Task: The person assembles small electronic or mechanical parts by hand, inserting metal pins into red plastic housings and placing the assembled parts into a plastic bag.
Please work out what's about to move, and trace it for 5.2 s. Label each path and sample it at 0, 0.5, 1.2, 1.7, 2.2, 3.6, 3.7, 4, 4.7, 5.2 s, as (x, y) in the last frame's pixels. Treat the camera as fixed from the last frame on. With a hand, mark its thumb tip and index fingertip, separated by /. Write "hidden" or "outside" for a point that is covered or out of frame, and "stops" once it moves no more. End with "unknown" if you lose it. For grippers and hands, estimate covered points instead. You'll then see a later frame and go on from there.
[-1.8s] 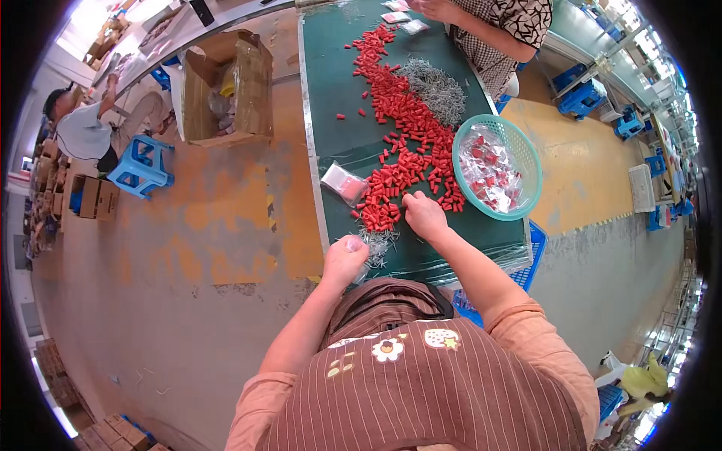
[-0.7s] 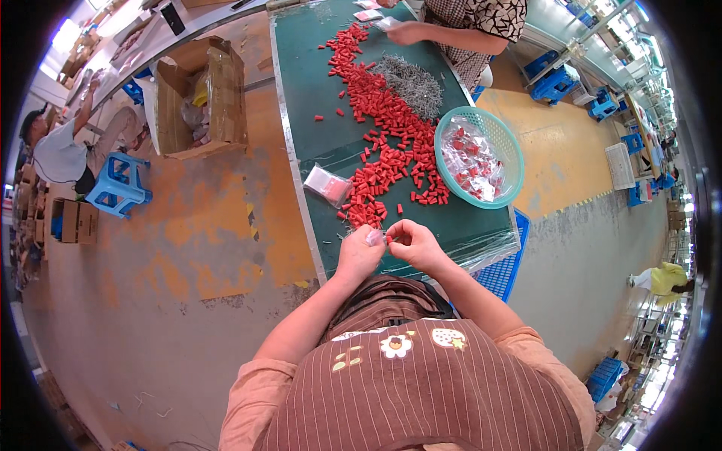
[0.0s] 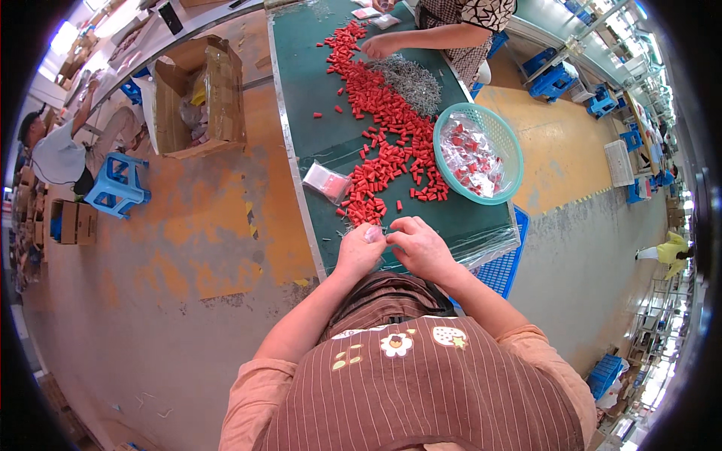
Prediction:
bundle of small clear zip bags: (372, 235) (367, 236) (369, 234) (380, 255) (382, 251) (375, 254) (376, 255) (377, 255) (369, 241) (378, 254)
small clear zip bag: hidden hidden hidden hidden hidden (408, 243) (408, 244) (407, 242) (397, 231) (395, 246)
left hand: (383, 239)/(376, 242) (388, 239)/(388, 239) (388, 241)/(387, 239) (393, 238)/(401, 225) (395, 241)/(398, 217) (395, 247)/(399, 246) (396, 249)/(400, 247) (398, 249)/(402, 247) (388, 242)/(385, 244) (395, 256)/(389, 255)
right hand: (400, 246)/(397, 240) (406, 236)/(406, 229) (402, 244)/(405, 234) (503, 271)/(505, 262) (396, 261)/(401, 242) (422, 233)/(416, 237) (423, 233)/(416, 237) (424, 232)/(418, 235) (421, 231)/(426, 231) (400, 253)/(403, 252)

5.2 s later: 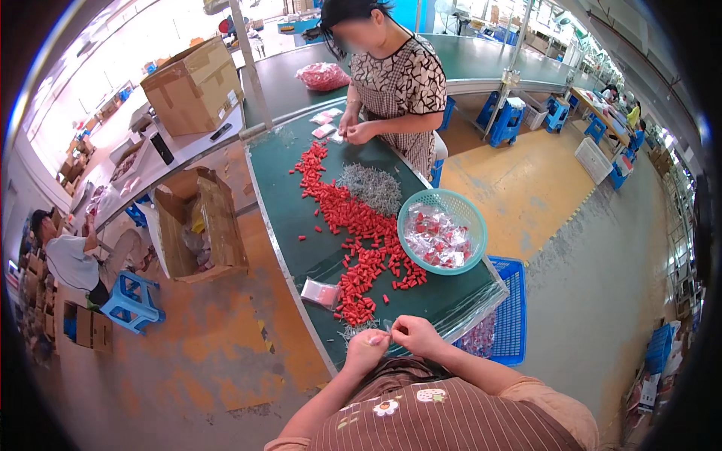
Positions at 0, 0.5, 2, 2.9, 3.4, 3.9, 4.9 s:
bundle of small clear zip bags: (375, 339) (371, 333) (334, 348) (345, 342) (359, 334) (366, 331) (348, 336)
small clear zip bag: (387, 329) (385, 323) (347, 334) (360, 333) (377, 334) (378, 332) (367, 330)
left hand: (389, 337)/(385, 337) (385, 332)/(384, 335) (346, 341)/(348, 344) (356, 340)/(354, 344) (367, 335)/(364, 338) (377, 333)/(372, 337) (360, 337)/(360, 337)
right hand: (393, 334)/(396, 332) (392, 328)/(395, 329) (381, 327)/(386, 324) (389, 325)/(388, 325) (392, 325)/(390, 326) (392, 339)/(390, 337) (385, 305)/(383, 303)

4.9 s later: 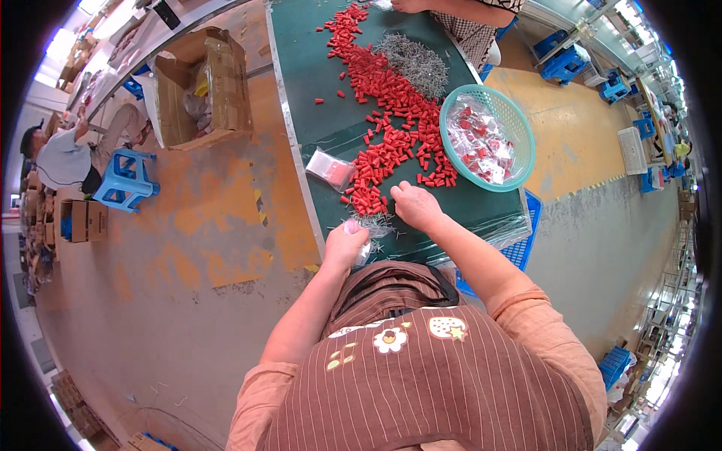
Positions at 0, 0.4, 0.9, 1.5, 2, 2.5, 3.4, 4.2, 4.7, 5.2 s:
bundle of small clear zip bags: (353, 230) (363, 226) (369, 227) (376, 229) (373, 230) (378, 232) (389, 236) (379, 236) (380, 234) (386, 238)
small clear zip bag: (376, 228) (382, 228) (384, 232) (397, 233) (404, 231) (405, 231) hidden hidden hidden hidden
small clear zip bag: hidden hidden hidden hidden hidden hidden hidden (401, 226) (397, 224) (404, 251)
pinch of red plastic caps: hidden (394, 211) (389, 233) hidden hidden hidden hidden hidden hidden hidden
left hand: (366, 234)/(366, 234) (374, 230)/(370, 231) (385, 230)/(377, 233) (396, 232)/(394, 234) (397, 232)/(396, 231) (403, 234)/(401, 232) (402, 236)/(408, 210) (399, 232)/(400, 231) (400, 232)/(400, 235) (397, 238)/(397, 229)
right hand: (401, 203)/(400, 200) (394, 221)/(392, 211) (395, 237)/(392, 233) (407, 241)/(406, 236) (418, 229)/(417, 218) (411, 235)/(412, 219) (436, 250)/(435, 236) (414, 235)/(412, 232) (406, 231)/(403, 229) (407, 238)/(406, 242)

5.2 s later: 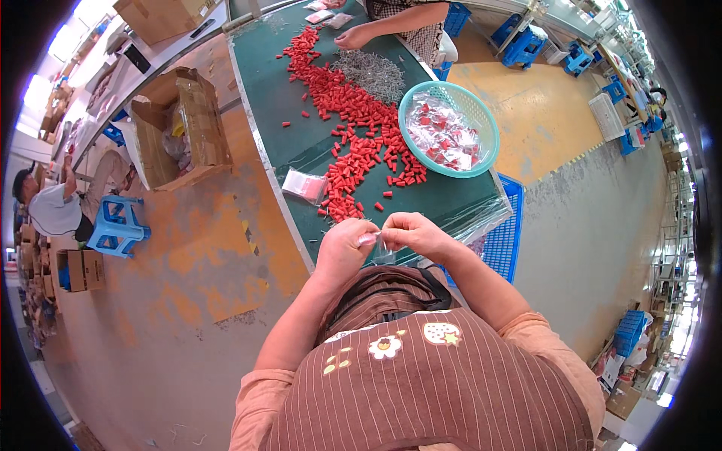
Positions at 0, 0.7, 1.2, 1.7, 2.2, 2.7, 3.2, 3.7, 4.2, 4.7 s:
bundle of small clear zip bags: (364, 240) (357, 237) (357, 236) (360, 241) (355, 239) (343, 241) (328, 244) (329, 243) (331, 246) (334, 247)
small clear zip bag: (384, 249) (381, 238) (378, 231) (378, 230) (372, 231) (357, 230) (341, 229) (345, 232) (348, 236) (350, 239)
left hand: (375, 238)/(373, 229) (375, 241)/(375, 240) (380, 241)/(374, 244) (380, 241)/(377, 244) (370, 235)/(366, 237) (359, 239)/(360, 243) (340, 239)/(341, 242) (340, 240)/(339, 243) (343, 243)/(341, 245) (345, 245)/(342, 247)
right hand: (384, 236)/(385, 241) (387, 237)/(386, 237) (389, 232)/(394, 225) (385, 236)/(386, 235) (379, 237)/(383, 236) (365, 240)/(364, 241) (377, 226)/(375, 221) (379, 225)/(379, 223) (388, 227)/(388, 224) (382, 219)/(383, 218)

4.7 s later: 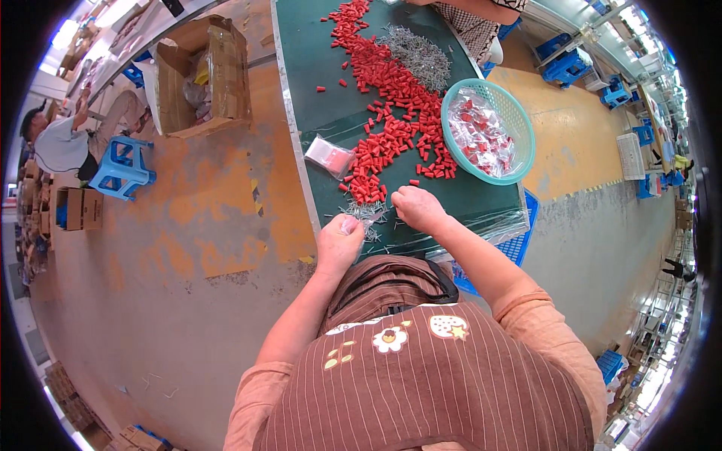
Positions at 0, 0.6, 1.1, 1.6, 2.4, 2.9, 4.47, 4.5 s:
bundle of small clear zip bags: (349, 227) (352, 226) (356, 225) (369, 222) (354, 222) (350, 220) (307, 240) (303, 243)
small clear zip bag: (367, 221) (370, 220) (378, 222) (381, 224) (379, 221) (372, 218) (330, 236) (326, 238)
left hand: (361, 227)/(357, 228) (365, 226)/(359, 228) (370, 226)/(362, 229) (380, 228)/(375, 227) (371, 222)/(368, 224) (366, 221)/(363, 222) (325, 237)/(323, 241) (320, 240)/(319, 245)
right hand: (402, 206)/(402, 206) (407, 220)/(408, 216) (404, 217)/(406, 212) (385, 229)/(389, 221) (412, 194)/(415, 181) (402, 194)/(403, 189) (360, 215)/(356, 212) (352, 218)/(349, 215)

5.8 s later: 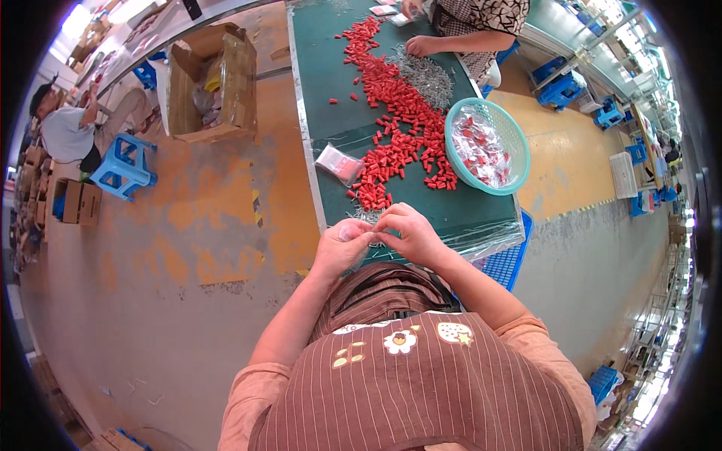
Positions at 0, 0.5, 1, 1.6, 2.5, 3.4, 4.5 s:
bundle of small clear zip bags: (349, 232) (357, 231) (367, 236) (374, 241) (375, 239) (366, 230) (370, 231)
small clear zip bag: (372, 236) (387, 232) (393, 234) hidden hidden hidden hidden
left hand: (371, 232)/(370, 232) (380, 234)/(379, 229) (390, 239)/(389, 236) (383, 243)/(394, 218) (393, 238)/(395, 229) (389, 235)/(387, 236) (391, 235)/(387, 236)
right hand: (381, 237)/(380, 230) (400, 232)/(398, 221) (398, 240)/(399, 228) (503, 252)/(505, 241) (417, 226)/(416, 226) (418, 224)/(419, 224) (406, 232)/(410, 229)

